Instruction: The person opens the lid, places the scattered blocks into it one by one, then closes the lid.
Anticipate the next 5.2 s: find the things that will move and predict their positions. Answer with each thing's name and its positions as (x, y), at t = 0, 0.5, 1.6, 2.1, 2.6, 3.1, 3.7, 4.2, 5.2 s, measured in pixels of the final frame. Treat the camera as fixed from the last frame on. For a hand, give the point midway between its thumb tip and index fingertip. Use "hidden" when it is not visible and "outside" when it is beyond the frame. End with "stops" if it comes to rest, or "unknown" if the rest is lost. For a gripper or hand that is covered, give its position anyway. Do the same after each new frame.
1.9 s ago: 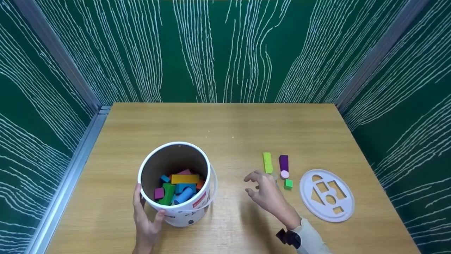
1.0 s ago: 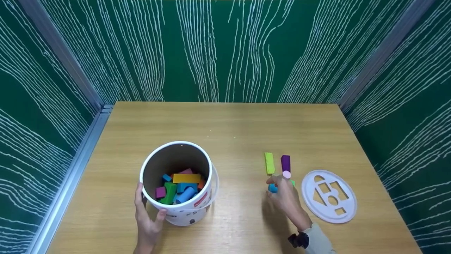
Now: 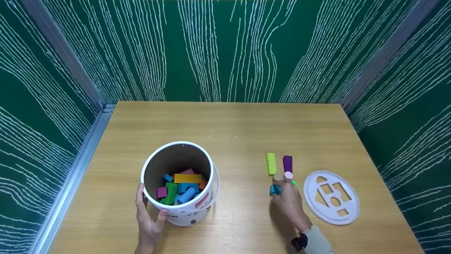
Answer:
blue block: (275, 190) (272, 192) (270, 194) (269, 191) (266, 186) (263, 182) (258, 179) (255, 177) (241, 164)
right hand: (284, 188) (283, 188) (278, 191) (276, 189) (273, 184) (268, 180) (264, 177) (259, 176) (246, 163)

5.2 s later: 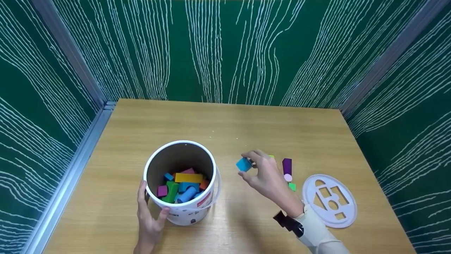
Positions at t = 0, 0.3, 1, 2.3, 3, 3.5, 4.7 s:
blue block: (244, 164) (241, 163) (230, 159) (197, 167) (192, 171) (189, 173) (201, 188)
right hand: (249, 164) (246, 162) (234, 158) (203, 166) (198, 171) (197, 173) (205, 173)

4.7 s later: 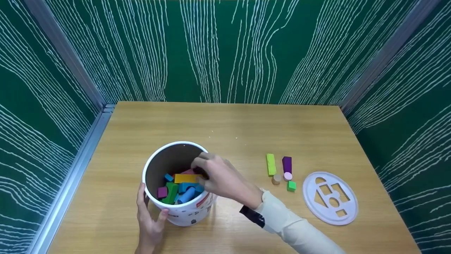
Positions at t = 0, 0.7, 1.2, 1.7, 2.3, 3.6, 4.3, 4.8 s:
right hand: (203, 173) (227, 169) (241, 170) (253, 173) (267, 176) (282, 178) (283, 185) (277, 185)

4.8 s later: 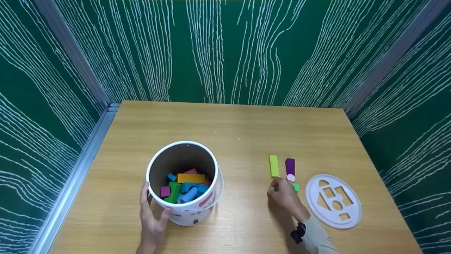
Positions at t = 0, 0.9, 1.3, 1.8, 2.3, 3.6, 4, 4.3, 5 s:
plain wooden cylinder block: (275, 184) (269, 174) (265, 172) (255, 168) (242, 164) (205, 167) (201, 170) (200, 176) (202, 179)
right hand: (280, 187) (272, 174) (269, 171) (260, 167) (245, 165) (208, 169) (205, 170) (203, 172) (213, 166)

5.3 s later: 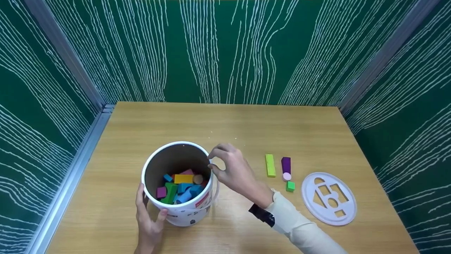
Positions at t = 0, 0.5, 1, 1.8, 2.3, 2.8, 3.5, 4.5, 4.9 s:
right hand: (217, 162) (238, 158) (257, 162) (270, 169) (274, 172) (275, 172) (276, 173) stops

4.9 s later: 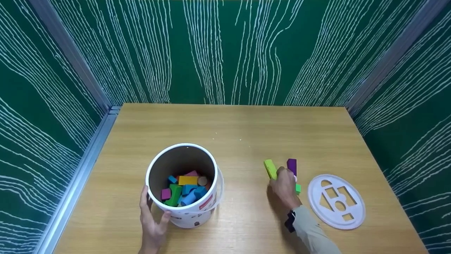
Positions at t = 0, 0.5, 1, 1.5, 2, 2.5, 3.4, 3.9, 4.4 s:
long lime green block: (271, 169) (269, 170) (267, 170) (264, 169) (258, 166) (249, 163) (212, 168) (204, 175) (199, 180)
right hand: (285, 175) (284, 170) (282, 167) (279, 165) (273, 162) (264, 159) (223, 165) (211, 168) (205, 174)

